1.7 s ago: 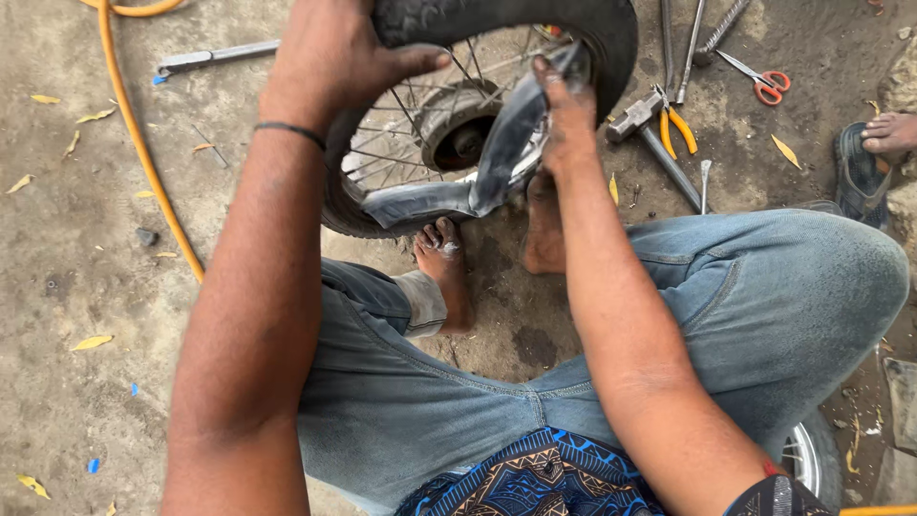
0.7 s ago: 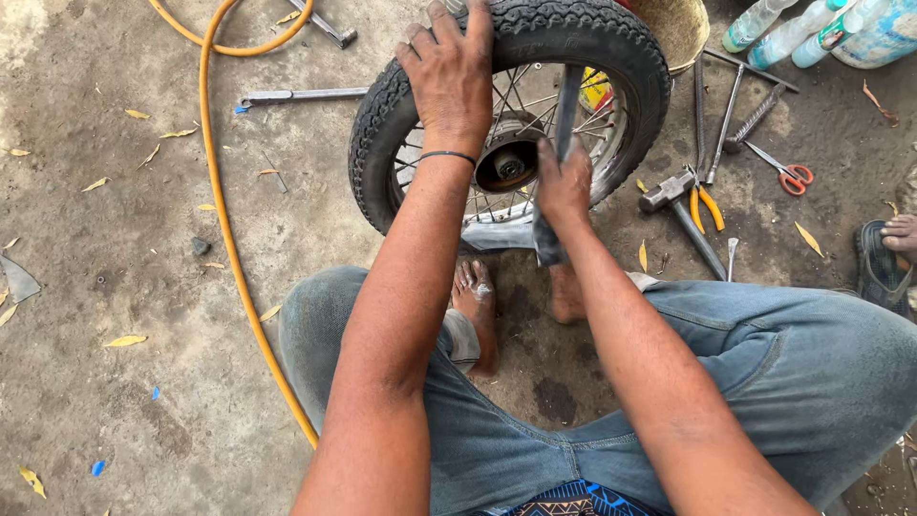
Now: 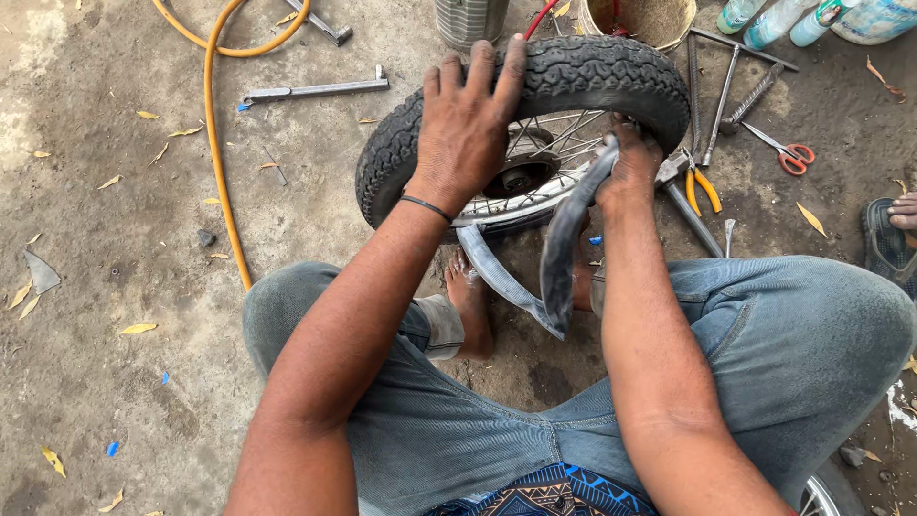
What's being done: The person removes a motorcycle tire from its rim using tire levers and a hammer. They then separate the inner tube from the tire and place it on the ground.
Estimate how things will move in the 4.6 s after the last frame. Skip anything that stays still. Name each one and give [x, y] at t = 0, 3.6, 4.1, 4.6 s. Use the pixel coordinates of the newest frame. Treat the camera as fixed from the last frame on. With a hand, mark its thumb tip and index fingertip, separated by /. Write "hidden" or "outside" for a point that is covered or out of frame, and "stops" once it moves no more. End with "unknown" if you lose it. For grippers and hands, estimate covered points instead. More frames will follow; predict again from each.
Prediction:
gray rubber inner tube: [556, 265] [543, 249] [534, 229] [525, 210]
right hand: [619, 120]/[627, 120] [505, 147]/[522, 150] unknown

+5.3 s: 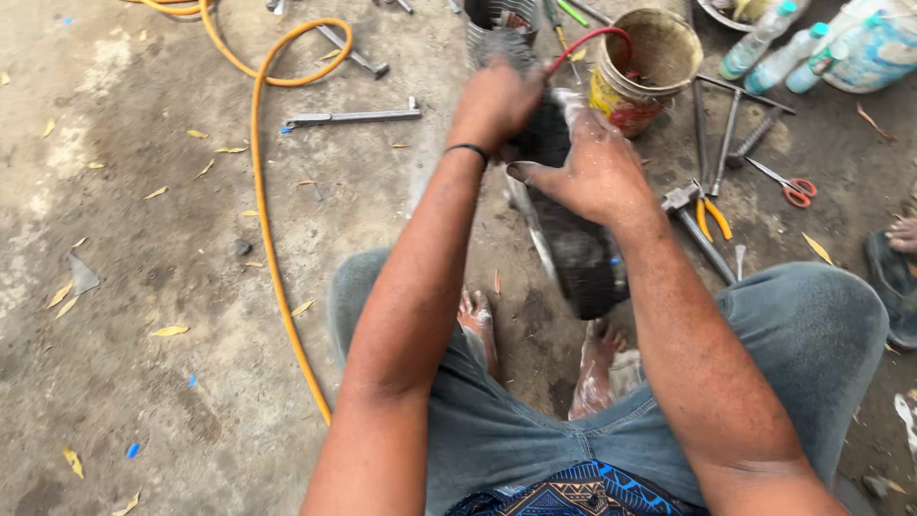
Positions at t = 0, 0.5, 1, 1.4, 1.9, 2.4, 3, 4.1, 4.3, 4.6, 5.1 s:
spoked motorcycle wheel with knobby tire: [562, 201] [594, 153] [596, 161] [598, 168] [593, 173] [524, 105] [591, 184] [546, 214] [557, 214] [556, 214] [566, 216]
short red-handled tire lever: hidden [659, 298] [659, 298] [659, 298] [659, 298] [650, 288] [688, 298] [628, 214] [610, 188] [594, 194] [659, 194]
left hand: [545, 57]/[506, 74] [599, 161]/[600, 82] [605, 151]/[579, 164] [632, 166]/[622, 176] [599, 110]/[596, 148] [461, 59]/[482, 76] [569, 125]/[584, 139] [504, 156]/[527, 158] [497, 155]/[521, 160] [499, 158]/[522, 163] [498, 183]/[522, 181]
right hand: [518, 166]/[564, 105] [637, 158]/[675, 80] [641, 152]/[719, 72] [670, 120]/[624, 127] [785, 63]/[800, 32] [675, 302]/[683, 298] [689, 327]/[697, 320] [617, 186]/[624, 183] [622, 197]/[630, 178] [613, 208]/[621, 188] [694, 185]/[695, 176]

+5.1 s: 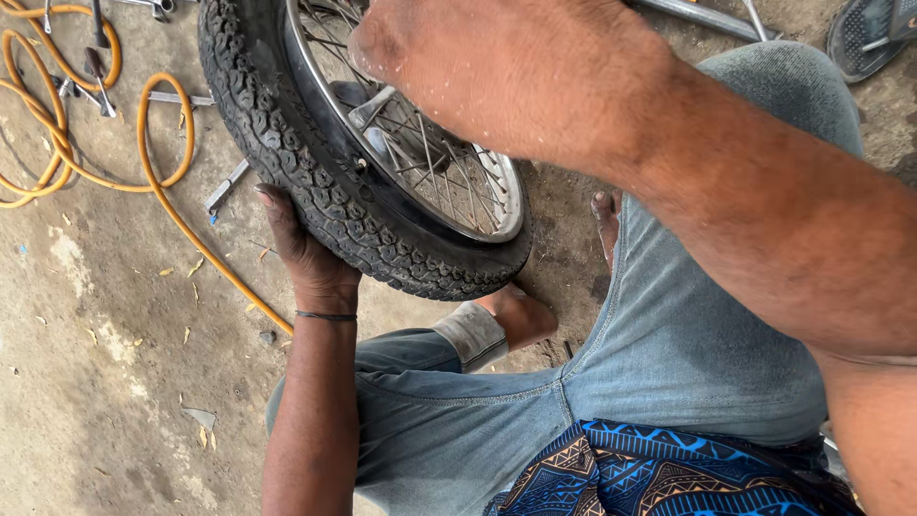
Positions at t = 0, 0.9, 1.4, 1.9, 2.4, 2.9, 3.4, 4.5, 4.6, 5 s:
spoked motorcycle wheel with knobby tire: [370, 143] [362, 164] [351, 152] [334, 146] [360, 146] [386, 101] [408, 47] [331, 55] [323, 80] [256, 120]
gray rubber inner tube: [394, 132] [394, 132] [394, 132] [394, 132] [263, 252] [346, 204] [175, 373] [137, 391] stops
short red-handled tire lever: [374, 106] [371, 160] [296, 57] [292, 23] [296, 35] outside outside outside outside [351, 54]
left hand: [261, 194]/[298, 148] [245, 203]/[282, 156] [323, 194]/[363, 154] [315, 200]/[357, 164] [372, 191]/[396, 188] [312, 248]/[316, 252] [98, 286]/[82, 289] [302, 159]/[188, 90] [284, 161]/[168, 82] [221, 88]/[104, 54]
right hand: [401, 57]/[392, 45] [407, 120]/[400, 108] [332, 85]/[366, 67] [342, 72]/[346, 51] [351, 83]/[345, 65] [360, 7]/outside outside outside outside [412, 59]/[367, 13]

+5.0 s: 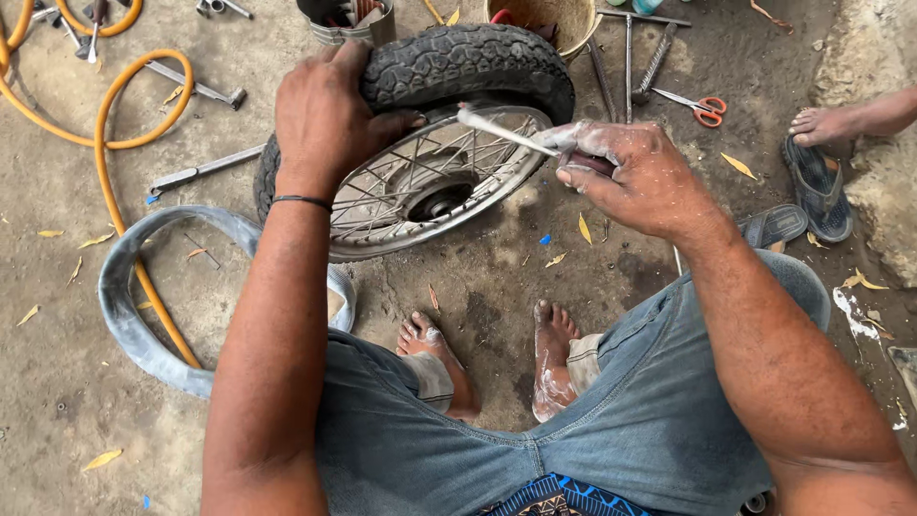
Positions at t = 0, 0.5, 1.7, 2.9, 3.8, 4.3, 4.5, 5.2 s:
spoked motorcycle wheel with knobby tire: [423, 151] [438, 131] [424, 158] [383, 215] [422, 190] [443, 177] [448, 169] [439, 169]
short red-handled tire lever: [537, 146] [502, 108] [442, 16] hidden hidden [692, 165] hidden hidden
left hand: [416, 120]/[366, 63] [454, 80]/[412, 31] [484, 84]/[444, 27] [494, 114]/[479, 103] unknown
right hand: [566, 169]/[554, 131] [519, 142]/[514, 112] [435, 15]/outside [413, 86]/[424, 68] unknown

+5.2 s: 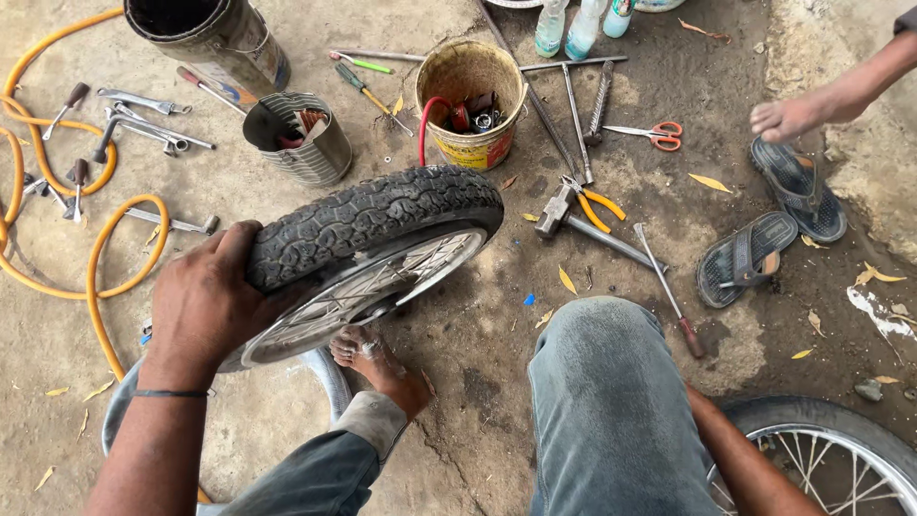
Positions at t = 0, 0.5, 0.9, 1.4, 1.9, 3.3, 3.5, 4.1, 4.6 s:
spoked motorcycle wheel with knobby tire: [358, 269] [332, 242] [301, 243] [305, 236] [305, 216] [337, 275] [331, 274] [317, 224] [334, 222]
long red-handled tire lever: [669, 291] [621, 273] [584, 272] [320, 339] [312, 270] [343, 109] [305, 104] [291, 51] [304, 196]
left hand: [310, 285]/[260, 240] [289, 258]/[230, 213] [286, 210]/[235, 173] [310, 183]/[260, 150] [296, 134]/[233, 107] [393, 151]/[325, 133] [356, 167]/[326, 153] [314, 102]/[290, 79] [300, 96]/[227, 33]
right hand: [653, 335]/[662, 336] [649, 318]/[666, 315] [642, 290]/[643, 274] [547, 254]/[531, 216] [453, 258]/[455, 229] outside outside outside [670, 162]/[677, 148]

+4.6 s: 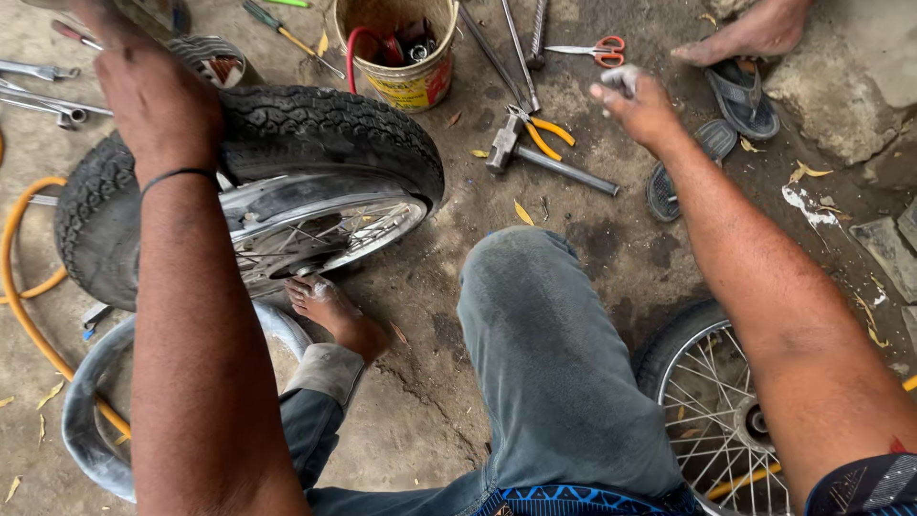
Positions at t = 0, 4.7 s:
metal-handled hammer: [545, 161] [494, 193]
right hand: [589, 99]/[596, 84] [519, 245]/[528, 259]

